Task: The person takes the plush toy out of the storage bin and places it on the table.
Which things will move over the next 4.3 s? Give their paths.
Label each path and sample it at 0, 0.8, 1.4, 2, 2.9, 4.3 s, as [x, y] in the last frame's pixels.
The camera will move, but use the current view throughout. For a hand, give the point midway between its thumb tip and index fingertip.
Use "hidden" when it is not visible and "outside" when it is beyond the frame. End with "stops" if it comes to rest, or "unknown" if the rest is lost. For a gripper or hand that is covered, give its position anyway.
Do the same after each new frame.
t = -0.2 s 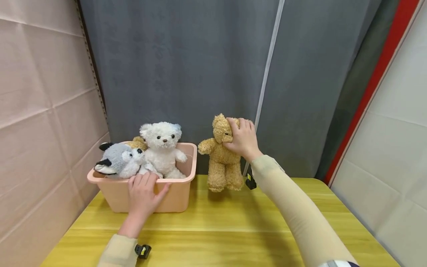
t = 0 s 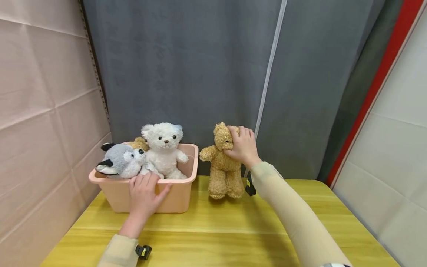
brown teddy bear: [224, 162] [223, 169] [220, 174] [219, 172] [221, 172] [224, 167]
right hand: [226, 139] [226, 153] [221, 164] [220, 161] [222, 149] [165, 132]

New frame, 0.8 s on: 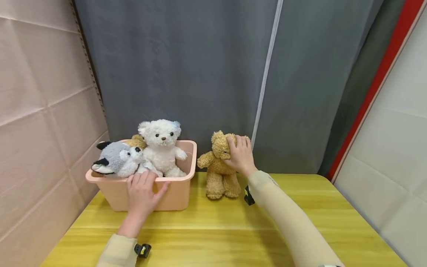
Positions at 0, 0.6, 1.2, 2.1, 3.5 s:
right hand: [225, 150] [220, 161] [219, 158] [221, 145] [162, 129]

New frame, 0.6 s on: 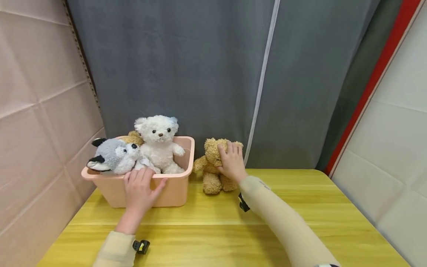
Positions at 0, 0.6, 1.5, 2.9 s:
right hand: [218, 158] [217, 154] [219, 142] [159, 126]

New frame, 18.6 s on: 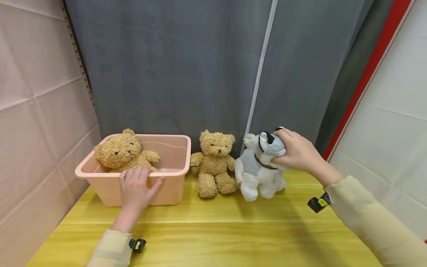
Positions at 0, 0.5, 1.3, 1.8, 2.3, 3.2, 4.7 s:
gray and white plush husky: [262, 165] [274, 178] [280, 195] [280, 198] [280, 201] [285, 194] [285, 194]
right hand: [273, 150] [282, 160] [286, 176] [287, 180] [286, 184] [281, 168] [147, 124]

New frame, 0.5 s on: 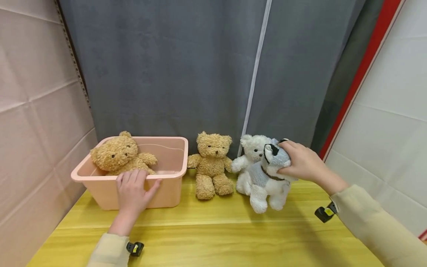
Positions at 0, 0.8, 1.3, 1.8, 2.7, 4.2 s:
gray and white plush husky: [269, 177] [275, 194] [276, 197] [275, 200] [280, 192] [280, 192]
right hand: [279, 160] [283, 176] [283, 180] [283, 184] [278, 168] [144, 126]

